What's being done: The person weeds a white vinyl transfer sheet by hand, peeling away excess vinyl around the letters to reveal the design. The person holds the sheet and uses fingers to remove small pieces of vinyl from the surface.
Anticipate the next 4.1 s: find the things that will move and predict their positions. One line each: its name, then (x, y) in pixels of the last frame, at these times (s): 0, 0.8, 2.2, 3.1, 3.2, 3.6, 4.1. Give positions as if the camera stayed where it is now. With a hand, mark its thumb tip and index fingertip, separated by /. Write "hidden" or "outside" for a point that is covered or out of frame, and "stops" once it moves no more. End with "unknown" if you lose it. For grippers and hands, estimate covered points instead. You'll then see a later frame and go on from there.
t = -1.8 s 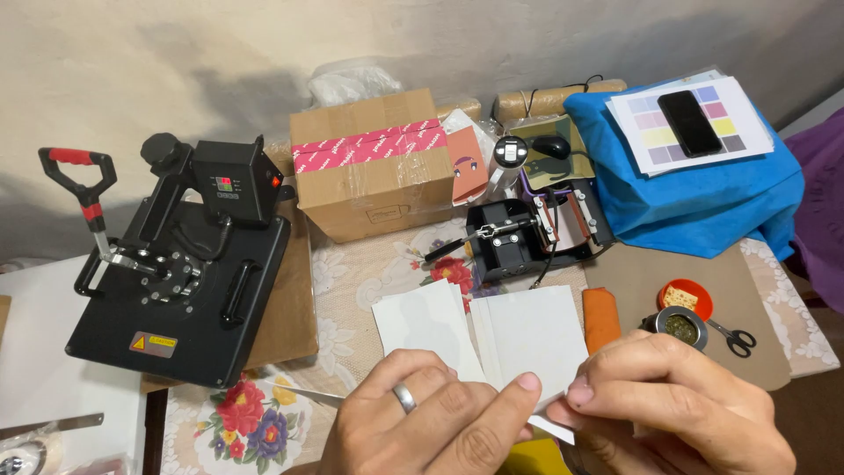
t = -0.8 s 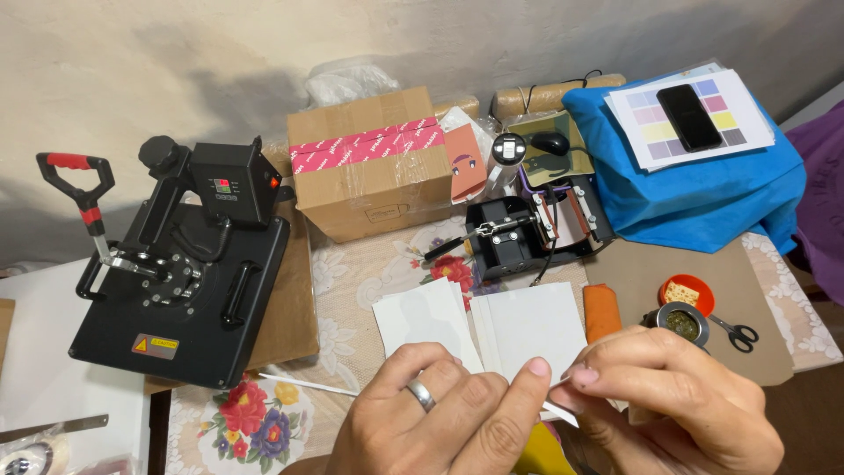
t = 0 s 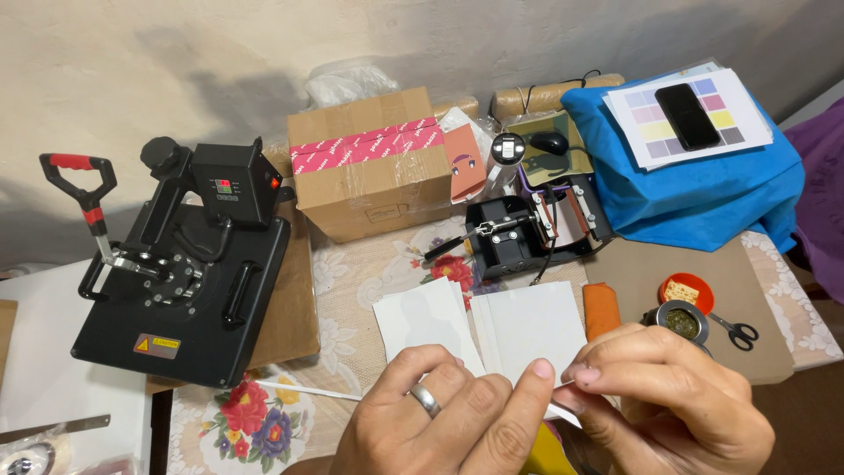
white vinyl transfer sheet with Lacoste logo: (429, 409) (422, 395) (450, 381) (456, 385) (456, 393) (443, 406) (445, 412)
left hand: (527, 392)/(546, 365) (565, 374)/(566, 368) (578, 396)/(574, 374) (564, 383)/(565, 370) (550, 370)/(564, 364) (537, 389)/(557, 353) (553, 390)/(565, 369)
right hand: (550, 388)/(580, 370) (567, 404)/(579, 369) (606, 443)/(599, 386) (603, 433)/(591, 385) (569, 397)/(590, 376) (556, 392)/(587, 363) (559, 413)/(602, 389)

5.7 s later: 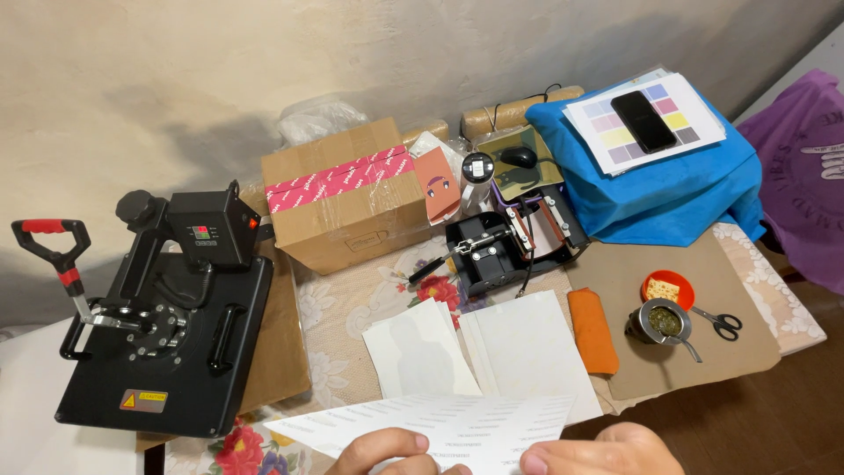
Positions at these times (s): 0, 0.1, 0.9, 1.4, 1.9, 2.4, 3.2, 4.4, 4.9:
white vinyl transfer sheet with Lacoste logo: (442, 425) (440, 428) (429, 407) (453, 404) (461, 358) (425, 363) (426, 361) (410, 302) (422, 312)
left hand: (450, 457)/outside (460, 467)/(469, 462) (471, 414)/(480, 382) (413, 438)/(452, 411) (430, 463)/(435, 451) (382, 359)/(339, 321) (374, 375)/(385, 344) (386, 350)/(418, 359) (404, 343)/(429, 342)
right hand: outside/(528, 463) outside/(524, 464) (507, 384)/(504, 398) (512, 392)/(498, 393) (523, 404)/(510, 391) (519, 372)/(528, 362) (502, 313)/(514, 276) (419, 372)/(418, 367) (441, 371)/(442, 370)

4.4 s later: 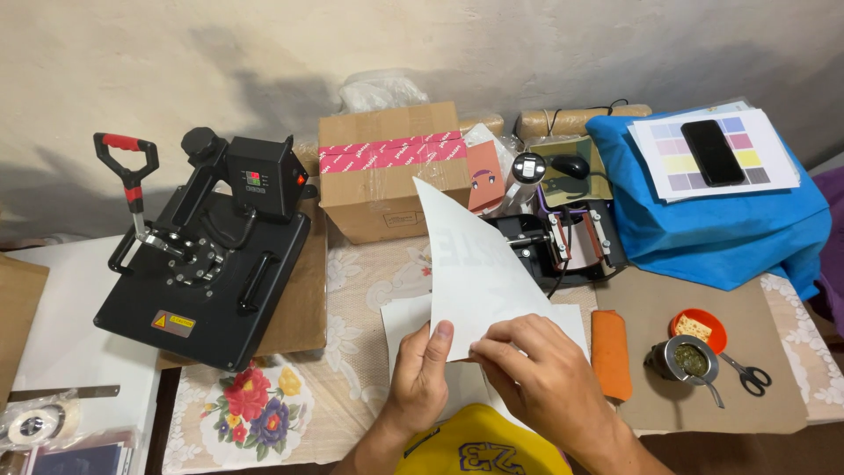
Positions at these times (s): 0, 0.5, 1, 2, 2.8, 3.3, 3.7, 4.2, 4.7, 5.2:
white vinyl transfer sheet with Lacoste logo: (477, 284) (483, 297) (488, 297) (465, 307) (483, 372) (485, 377) (499, 340) (473, 330) (472, 294) (480, 302)
left hand: (446, 325)/(472, 341) (459, 323)/(481, 328) (468, 336)/(486, 351) (458, 378)/(440, 307) (481, 365)/(482, 365) (477, 362)/(480, 361) (482, 408)/(434, 367) (497, 398)/(506, 351) (454, 353)/(447, 312) (476, 360)/(472, 323)
right hand: (477, 353)/(476, 347) (493, 357)/(495, 357) (493, 360)/(494, 354) (509, 373)/(509, 373) (502, 371)/(499, 372) (501, 371)/(527, 355) (533, 354)/(535, 357) (498, 375)/(489, 370) (559, 360)/(553, 363) (570, 377)/(559, 381)

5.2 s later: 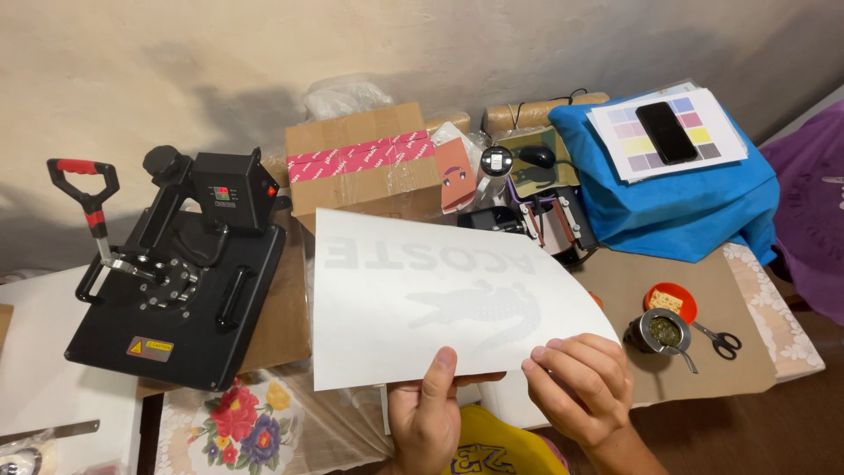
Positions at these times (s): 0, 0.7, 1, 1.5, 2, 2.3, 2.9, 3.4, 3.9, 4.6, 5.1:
white vinyl transfer sheet with Lacoste logo: (446, 297) (441, 285) (444, 280) (444, 278) (442, 281) (445, 263) (456, 265) (445, 264) (447, 248) (441, 262) (438, 252)
left hand: (446, 354)/(442, 318) (471, 363)/(487, 356) (475, 361)/(493, 353) (477, 356)/(492, 342) (477, 356)/(493, 345) (479, 355)/(488, 339) (463, 330)/(471, 375) (456, 331)/(468, 365) (461, 326)/(448, 383) (448, 318)/(439, 374) (456, 324)/(467, 365)
right hand: (535, 360)/(525, 365) (518, 346)/(497, 359) (519, 347)/(498, 354) (520, 337)/(512, 360) (527, 335)/(504, 352) (499, 340)/(501, 348) (496, 335)/(493, 342) (479, 335)/(479, 330) (465, 326)/(490, 330) (474, 321)/(483, 330) (481, 314)/(481, 325)

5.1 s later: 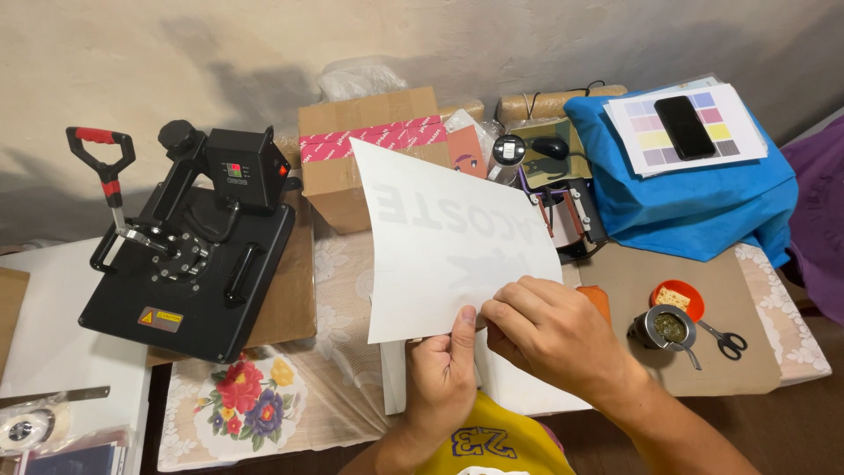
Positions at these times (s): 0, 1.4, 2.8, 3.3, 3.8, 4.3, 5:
white vinyl transfer sheet with Lacoste logo: (455, 240) (456, 244) (472, 243) (488, 250) (478, 253) stops
left hand: (469, 313)/(478, 355) (459, 300)/(489, 325) (467, 286)/(467, 340) (480, 284)/(481, 291) (481, 284)/(457, 338) (479, 287)/(461, 339) (476, 287)/(453, 341)
right hand: (496, 305)/(496, 315) (485, 311)/(480, 302) (488, 311)/(496, 305) (488, 311)/(488, 311) (503, 319)/(494, 322) (498, 325)/(491, 329) (496, 331)/(491, 335)

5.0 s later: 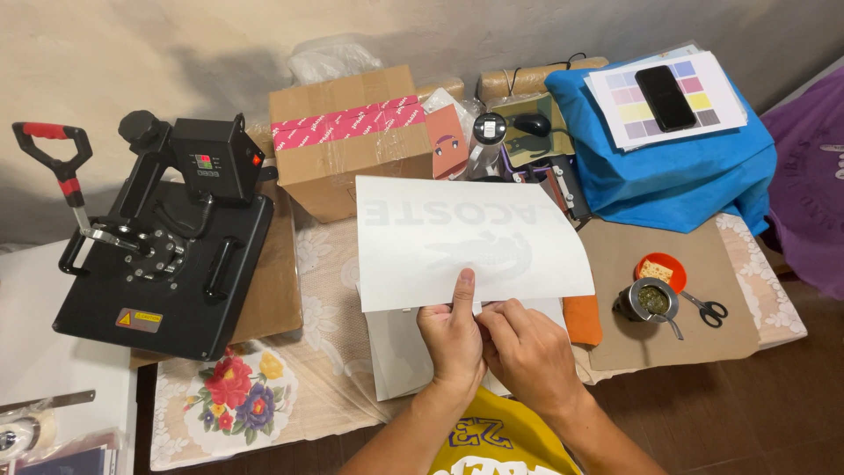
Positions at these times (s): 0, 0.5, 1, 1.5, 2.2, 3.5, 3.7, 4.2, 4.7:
white vinyl transfer sheet with Lacoste logo: (468, 243) (464, 233) (491, 242) (506, 254) (461, 247) (453, 242) (463, 240) (462, 234) (455, 226)
left hand: (468, 272)/(447, 328) (454, 265)/(459, 297) (466, 267)/(459, 307) (472, 274)/(466, 257) (445, 296)/(439, 308) (475, 302)/(473, 314) (470, 293)/(467, 327) (464, 285)/(458, 326) (459, 284)/(452, 325)
right hand: (490, 316)/(485, 321) (481, 345)/(466, 308) (484, 337)/(493, 314) (486, 315)/(496, 284) (539, 309)/(540, 285) (483, 320)/(488, 317) (476, 314)/(481, 307) (467, 311)/(476, 303) (472, 313)/(469, 300)

